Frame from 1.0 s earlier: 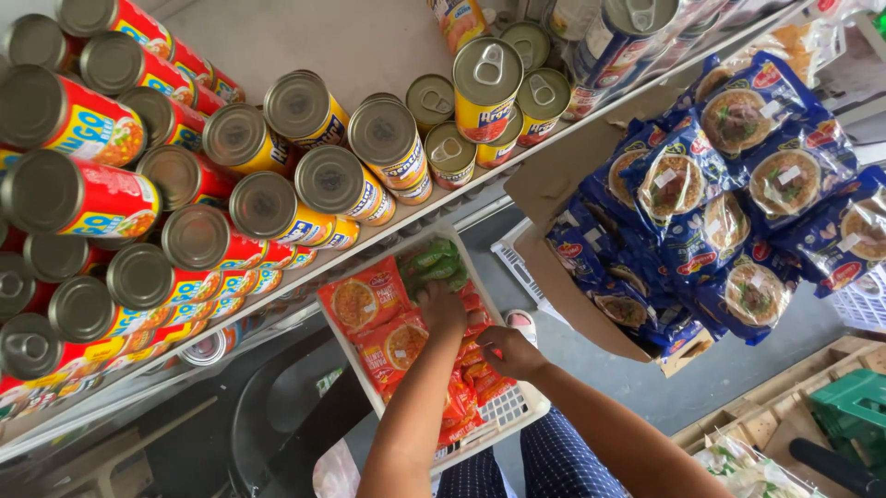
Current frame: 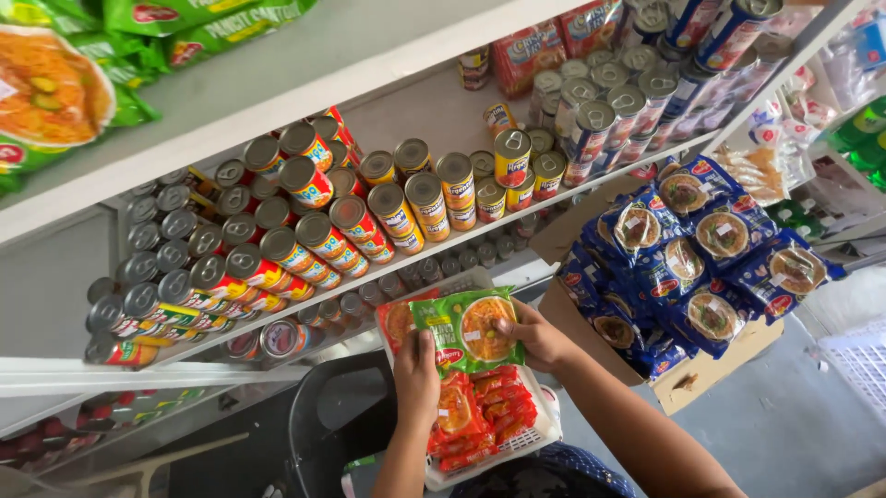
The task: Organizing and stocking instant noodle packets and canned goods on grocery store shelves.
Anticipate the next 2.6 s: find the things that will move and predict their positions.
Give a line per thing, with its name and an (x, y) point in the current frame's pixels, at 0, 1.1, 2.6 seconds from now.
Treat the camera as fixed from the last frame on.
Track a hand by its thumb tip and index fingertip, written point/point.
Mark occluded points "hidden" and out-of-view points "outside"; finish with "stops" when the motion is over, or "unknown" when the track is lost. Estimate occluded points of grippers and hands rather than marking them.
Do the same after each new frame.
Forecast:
green pancit canton noodle packet: (468, 331) (446, 320) (422, 274)
left hand: (423, 333)/(434, 332) (393, 339)/(407, 340) (395, 311)/(387, 307)
right hand: (498, 320)/(479, 301) (507, 290)/(487, 299) (489, 280)/(466, 257)

